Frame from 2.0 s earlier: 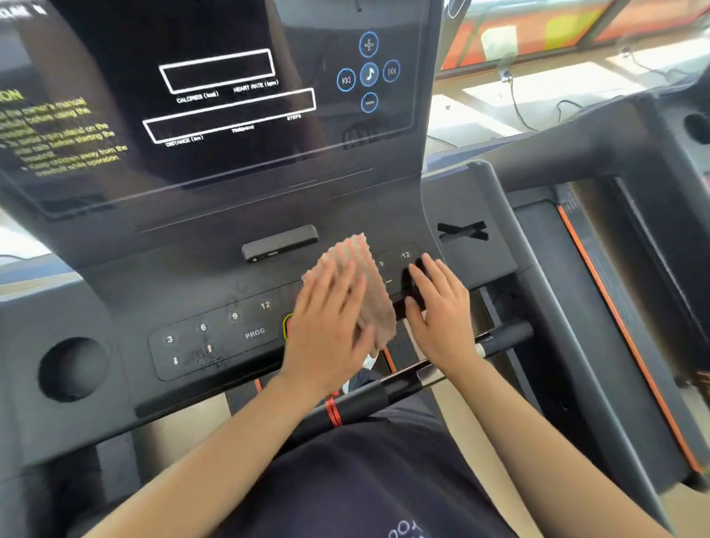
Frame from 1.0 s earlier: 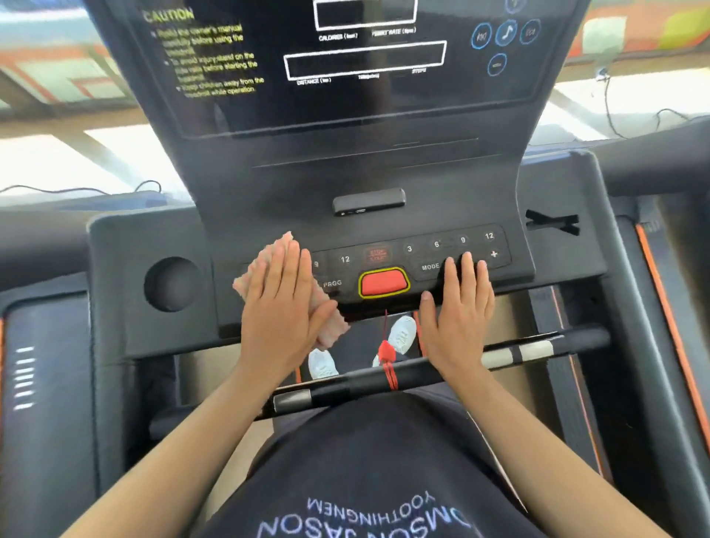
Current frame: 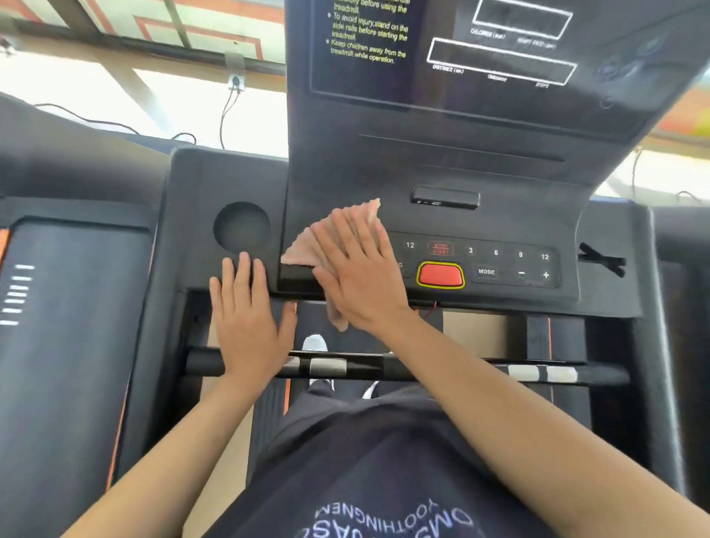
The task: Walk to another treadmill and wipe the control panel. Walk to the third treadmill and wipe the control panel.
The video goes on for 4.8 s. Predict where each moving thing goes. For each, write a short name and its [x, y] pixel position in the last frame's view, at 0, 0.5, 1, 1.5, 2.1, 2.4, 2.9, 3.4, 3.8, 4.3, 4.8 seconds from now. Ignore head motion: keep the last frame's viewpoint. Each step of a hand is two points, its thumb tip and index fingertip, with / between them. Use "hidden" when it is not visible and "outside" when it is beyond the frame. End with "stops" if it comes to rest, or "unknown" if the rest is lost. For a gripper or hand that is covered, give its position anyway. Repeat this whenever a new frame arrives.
pink cleaning cloth: [333, 246] [478, 268] [583, 341] [595, 508] outside outside outside outside outside outside outside
left hand: [285, 299]/[250, 265] [315, 315]/[264, 275] [418, 387]/[383, 344] [576, 503]/[565, 432] outside outside outside outside outside outside outside
right hand: [323, 265]/[325, 225] [476, 268]/[478, 240] [618, 326]/[582, 324] [609, 503]/[610, 499] outside outside outside outside outside outside outside

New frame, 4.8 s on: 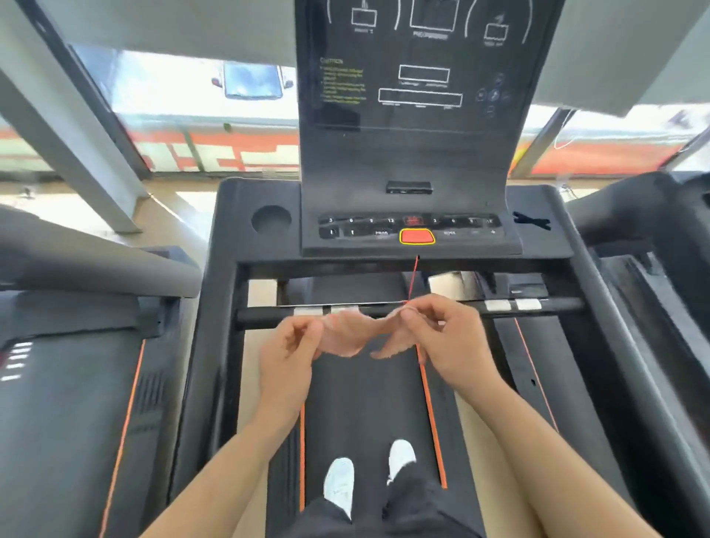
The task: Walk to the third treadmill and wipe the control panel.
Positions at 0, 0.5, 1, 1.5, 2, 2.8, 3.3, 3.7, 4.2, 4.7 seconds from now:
pink cleaning cloth: [361, 333] [352, 153] [338, 94] [325, 109] [327, 59] [349, 63] [378, 110] [417, 15] [434, 33] [433, 94]
left hand: [313, 325]/[322, 328] [303, 153]/[308, 153] [294, 121]/[297, 124] [294, 149]/[292, 148] [312, 152]/[296, 130] [326, 157]/[296, 132] [354, 143]/[310, 97] [367, 144]/[309, 101] [367, 144]/[311, 99] [375, 144]/[347, 90]
right hand: [410, 313]/[404, 318] [384, 126]/[385, 124] [330, 110]/[321, 83] [314, 144]/[294, 118] [309, 94]/[292, 56] [330, 93]/[320, 57] [360, 130]/[355, 99] [389, 33]/outside [408, 42]/[427, 4] [405, 106]/[425, 73]

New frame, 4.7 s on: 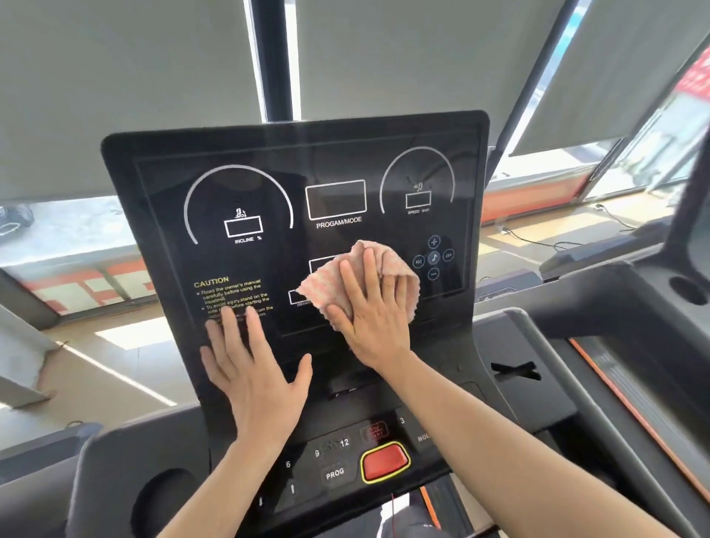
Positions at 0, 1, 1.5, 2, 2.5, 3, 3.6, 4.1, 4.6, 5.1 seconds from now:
pink cleaning cloth: [362, 281] [438, 261] [454, 239] [469, 174] [457, 301] [458, 327] [437, 322] [403, 329] [390, 332] [336, 348]
left hand: [302, 354]/[245, 309] [348, 217]/[339, 131] [348, 219]/[338, 134] [382, 274]/[391, 225] [364, 357]/[370, 305] [353, 355]/[367, 306] [343, 387]/[329, 347] [362, 363]/[361, 328] [343, 383]/[340, 346] [298, 400]/[286, 365]
right hand: [331, 303]/[346, 258] [420, 252]/[457, 235] [433, 223]/[469, 206] [473, 150]/[475, 134] [452, 294]/[471, 261] [457, 344]/[457, 303] [426, 335]/[418, 313] [399, 343]/[396, 321] [383, 352]/[376, 326] [337, 371]/[314, 346]

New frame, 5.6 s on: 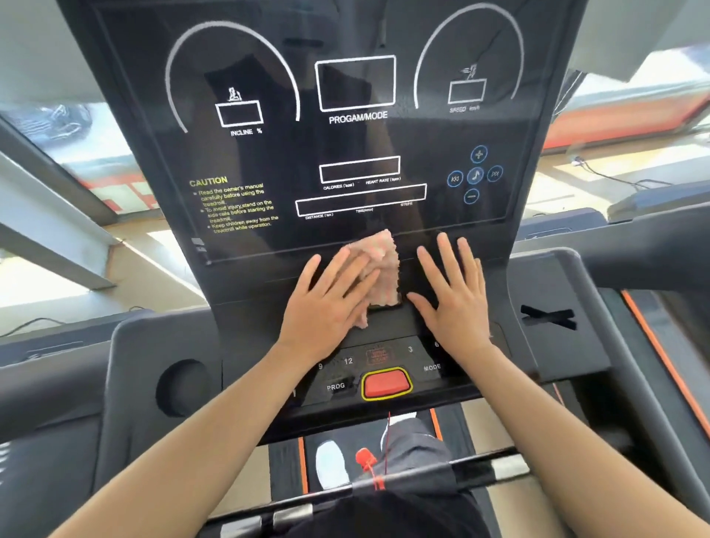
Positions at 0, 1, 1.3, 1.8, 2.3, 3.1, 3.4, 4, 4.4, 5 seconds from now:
pink cleaning cloth: [368, 273] [273, 330] [320, 321] [336, 326] [423, 306] [499, 343] [523, 318] [469, 323] [468, 317] [345, 351]
left hand: [362, 297]/[370, 263] [297, 353]/[282, 323] [344, 343]/[337, 299] [281, 385]/[265, 357] [294, 387]/[262, 359] [300, 390]/[264, 358] [308, 389]/[269, 356] [311, 394]/[269, 356] [310, 398]/[271, 356] [276, 418]/[248, 364]
right hand: [416, 291]/[427, 248] [409, 309]/[420, 263] [386, 347]/[383, 309] [339, 351]/[323, 322] [430, 316]/[419, 302] [519, 336]/[517, 334] [538, 287]/[531, 293] [467, 364]/[460, 325] [445, 353]/[465, 314] [329, 394]/[348, 344]

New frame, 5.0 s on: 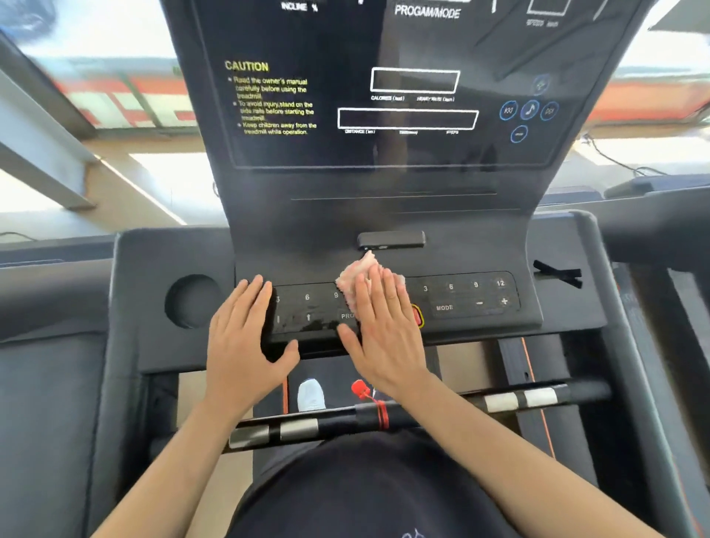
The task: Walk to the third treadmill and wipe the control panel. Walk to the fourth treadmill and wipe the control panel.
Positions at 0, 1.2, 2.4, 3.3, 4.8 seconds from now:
pink cleaning cloth: [362, 282] [277, 320] [478, 293] [600, 468] outside
left hand: [290, 337]/[264, 284] [295, 331]/[268, 284] [501, 314]/[496, 272] [615, 464]/[598, 465] outside
right hand: [344, 321]/[365, 276] [397, 340]/[406, 318] [521, 353]/[539, 328] [595, 487]/[626, 478] outside

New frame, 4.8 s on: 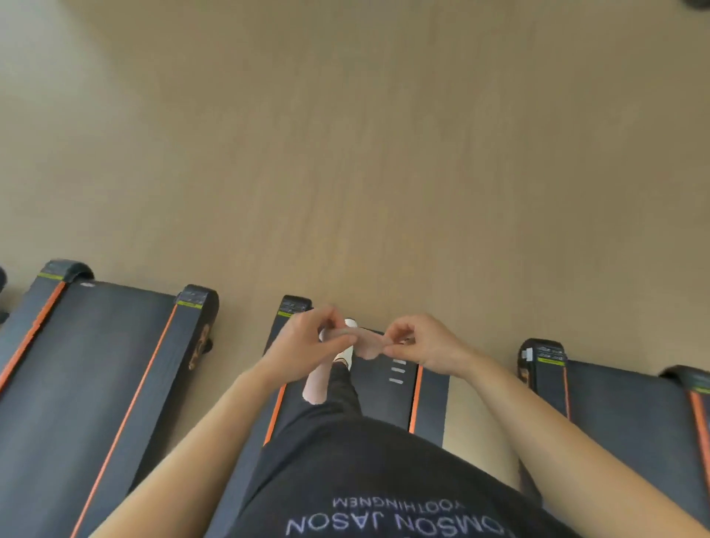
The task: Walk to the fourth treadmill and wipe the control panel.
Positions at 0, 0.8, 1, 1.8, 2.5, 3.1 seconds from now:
pink cleaning cloth: [346, 348] [527, 199] [597, 196] outside outside outside
left hand: [352, 339]/[339, 337] [524, 184]/[520, 187] [579, 187]/[577, 185] outside outside outside
right hand: [386, 353]/[386, 350] [570, 204]/[572, 207] [617, 213]/[620, 213] outside outside outside

